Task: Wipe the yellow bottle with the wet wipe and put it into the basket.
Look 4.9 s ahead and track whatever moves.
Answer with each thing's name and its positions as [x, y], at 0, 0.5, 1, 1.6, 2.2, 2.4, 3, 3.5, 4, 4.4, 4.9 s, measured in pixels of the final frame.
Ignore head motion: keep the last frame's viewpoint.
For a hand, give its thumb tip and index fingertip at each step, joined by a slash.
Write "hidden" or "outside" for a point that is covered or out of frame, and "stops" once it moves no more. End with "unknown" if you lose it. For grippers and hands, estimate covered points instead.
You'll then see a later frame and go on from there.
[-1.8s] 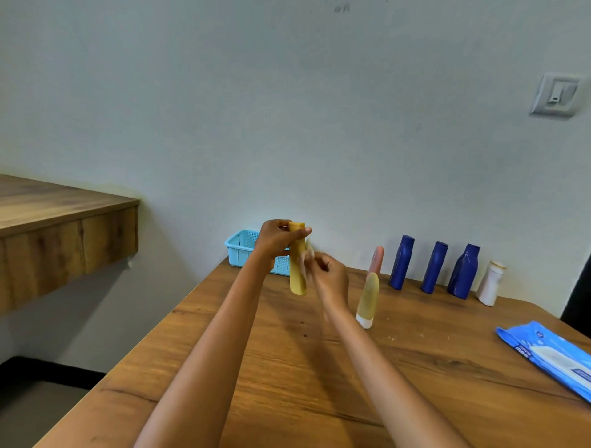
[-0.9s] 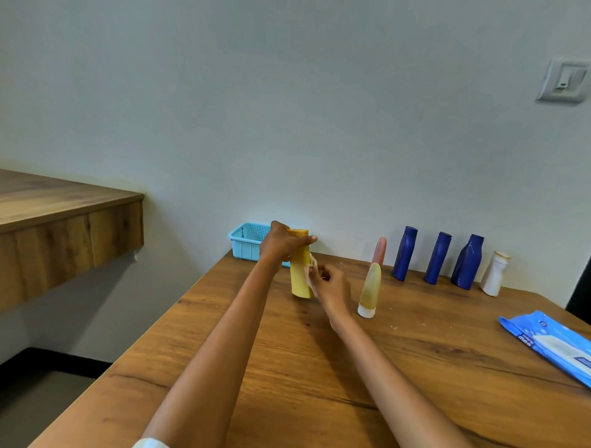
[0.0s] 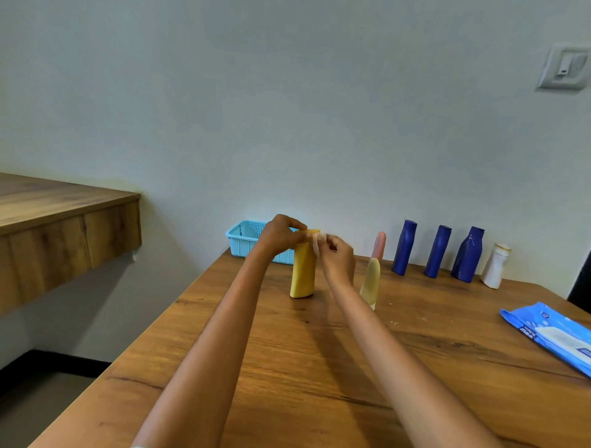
yellow bottle: [304, 265] [308, 267] [310, 268] [313, 269] [312, 266] [310, 267] [303, 238] [317, 246] [311, 244] [308, 263] [309, 260]
white wet wipe: [319, 241] [319, 246] [322, 264] [323, 270] [319, 278] [318, 261] [316, 267] [314, 276] [308, 281] [317, 264] [319, 252]
left hand: [309, 234]/[305, 227] [310, 234]/[312, 228] [310, 239]/[316, 229] [321, 237]/[319, 231] [322, 238]/[319, 232] [326, 246]/[315, 235] [311, 203]/[293, 200] [325, 213]/[311, 199] [326, 220]/[312, 203] [322, 235]/[310, 218] [313, 234]/[305, 217]
right hand: [322, 232]/[315, 242] [321, 242]/[318, 243] [325, 254]/[319, 265] [324, 255]/[323, 264] [318, 262]/[317, 269] [318, 252]/[319, 254] [317, 259]/[313, 268] [318, 282]/[317, 277] [310, 279]/[309, 283] [320, 248]/[312, 252] [319, 241]/[308, 250]

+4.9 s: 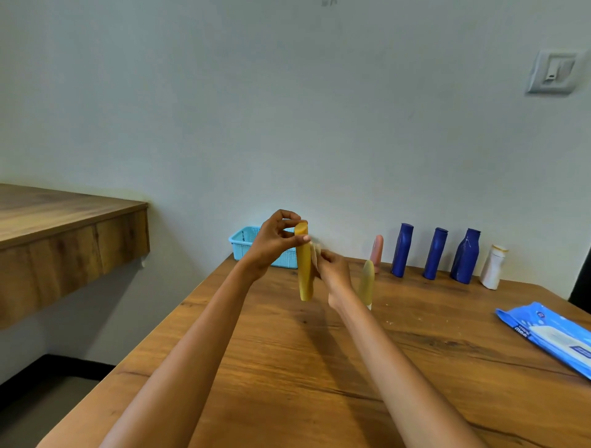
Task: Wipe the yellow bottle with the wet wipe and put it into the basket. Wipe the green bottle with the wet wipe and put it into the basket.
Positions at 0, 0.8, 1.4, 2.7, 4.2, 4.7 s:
yellow bottle: [304, 262] [258, 214] [249, 224] stops
pale green bottle with white cap: [367, 285] [367, 285] [367, 285] [367, 285] [331, 191] [328, 192]
white wet wipe: [316, 255] [307, 216] [279, 212] [360, 220] [339, 208] [333, 203]
left hand: [309, 237]/[301, 222] [267, 196]/[257, 180] [251, 213]/[250, 193] [351, 296]/[342, 272] [332, 205]/[344, 209] [326, 205]/[338, 210]
right hand: [315, 245]/[305, 253] [307, 206]/[301, 211] [279, 207]/[278, 207] [363, 227]/[351, 217] [340, 206]/[342, 200] [339, 202]/[335, 197]

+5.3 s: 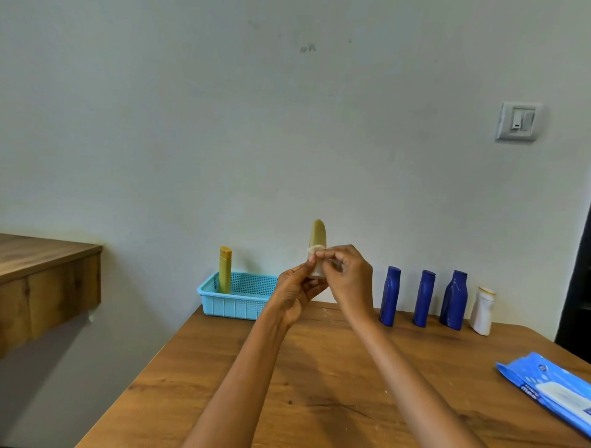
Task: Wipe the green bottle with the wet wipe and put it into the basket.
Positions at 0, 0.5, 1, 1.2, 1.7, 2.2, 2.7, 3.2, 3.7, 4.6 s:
pale green bottle with white cap: [318, 243] [305, 244] [310, 254] [312, 256] [302, 249] [307, 253] [308, 255] [305, 251] [322, 256] [318, 280]
white wet wipe: [317, 253] [306, 251] [308, 228] [313, 233] [297, 243] [314, 242] [317, 230] [307, 262] [331, 285] [346, 259]
left hand: [316, 257]/[327, 263] [304, 257]/[312, 264] [310, 266]/[313, 273] [311, 268]/[314, 276] [301, 260]/[312, 266] [304, 263]/[314, 272] [304, 265]/[313, 275] [306, 263]/[311, 268] [326, 276]/[312, 256] [309, 280]/[289, 252]
right hand: [319, 258]/[318, 252] [312, 259]/[308, 249] [318, 231]/[313, 226] [321, 239]/[317, 234] [307, 245]/[303, 238] [321, 251]/[315, 245] [326, 238]/[318, 224] [314, 268]/[305, 258] [332, 257]/[335, 252] [351, 264]/[352, 251]

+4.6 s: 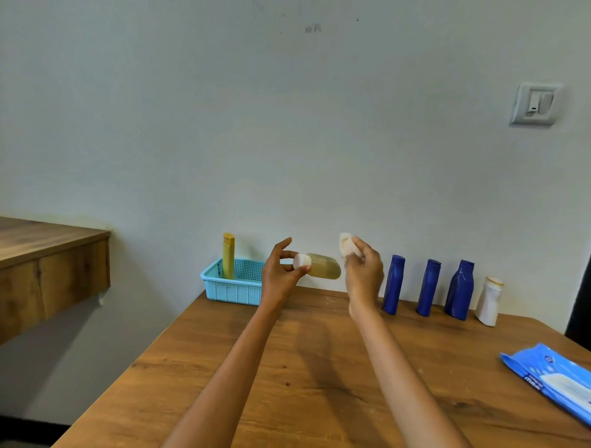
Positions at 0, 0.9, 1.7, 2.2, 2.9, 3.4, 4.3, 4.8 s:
pale green bottle with white cap: [319, 266] [310, 257] [335, 272] [321, 252] [324, 256] [321, 249] [318, 257] [324, 254]
white wet wipe: [348, 246] [324, 258] [359, 269] [332, 246] [340, 251] [310, 253] [334, 239] [343, 245]
left hand: [310, 266]/[291, 238] [316, 260]/[298, 228] [324, 270]/[318, 235] [313, 251]/[296, 226] [315, 255]/[298, 243] [304, 259]/[290, 251] [307, 261]/[305, 268] [316, 266]/[314, 268]
right hand: [352, 250]/[354, 237] [322, 257]/[321, 248] [357, 269]/[355, 261] [337, 258]/[335, 242] [344, 260]/[343, 244] [316, 259]/[310, 247] [334, 257]/[333, 235] [352, 249]/[351, 236]

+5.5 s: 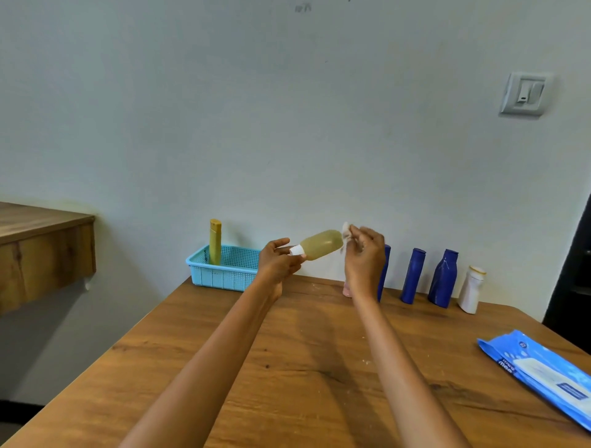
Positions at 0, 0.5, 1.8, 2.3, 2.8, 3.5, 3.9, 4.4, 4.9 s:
pale green bottle with white cap: [318, 246] [324, 247] [326, 252] [331, 257] [307, 252] [322, 257] [332, 242] [314, 230] [314, 230]
white wet wipe: [346, 234] [344, 241] [335, 261] [345, 251] [316, 262] [322, 240] [350, 264] [328, 240] [317, 268]
left hand: [305, 258]/[290, 242] [314, 252]/[305, 221] [317, 258]/[321, 229] [324, 262]/[329, 237] [313, 257]/[303, 235] [319, 260]/[311, 233] [317, 251]/[305, 224] [322, 255]/[318, 250] [321, 253]/[313, 243]
right hand: [351, 237]/[352, 226] [351, 236]/[347, 227] [340, 237]/[327, 233] [348, 253]/[341, 243] [316, 239]/[319, 232] [328, 250]/[326, 236] [353, 255]/[351, 243] [329, 240]/[325, 227] [319, 246]/[330, 252]

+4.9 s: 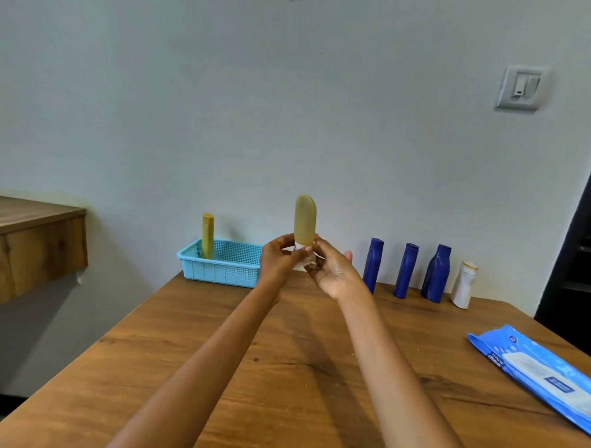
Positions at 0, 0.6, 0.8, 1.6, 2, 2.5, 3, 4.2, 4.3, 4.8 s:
pale green bottle with white cap: [305, 224] [304, 230] [306, 228] [321, 252] [315, 256] [296, 253] [265, 239] [204, 237] [204, 239] [205, 244]
white wet wipe: [307, 261] [305, 265] [306, 270] [330, 269] [338, 236] [299, 248] [289, 269] [221, 244] stops
left hand: [312, 247]/[304, 237] [314, 252]/[302, 240] [316, 250]/[304, 238] [312, 275]/[306, 263] [304, 273]/[299, 259] [291, 267]/[286, 267] [273, 258]/[269, 262] [212, 248]/[199, 237] [214, 242]/[199, 240] [210, 247]/[203, 234]
right hand: [309, 240]/[321, 246] [310, 244]/[313, 247] [309, 246]/[317, 250] [334, 255]/[332, 250] [346, 237]/[341, 231] [306, 255]/[302, 239] [294, 258]/[283, 246] [222, 244]/[212, 241] [218, 245]/[213, 243] [221, 244]/[219, 243]

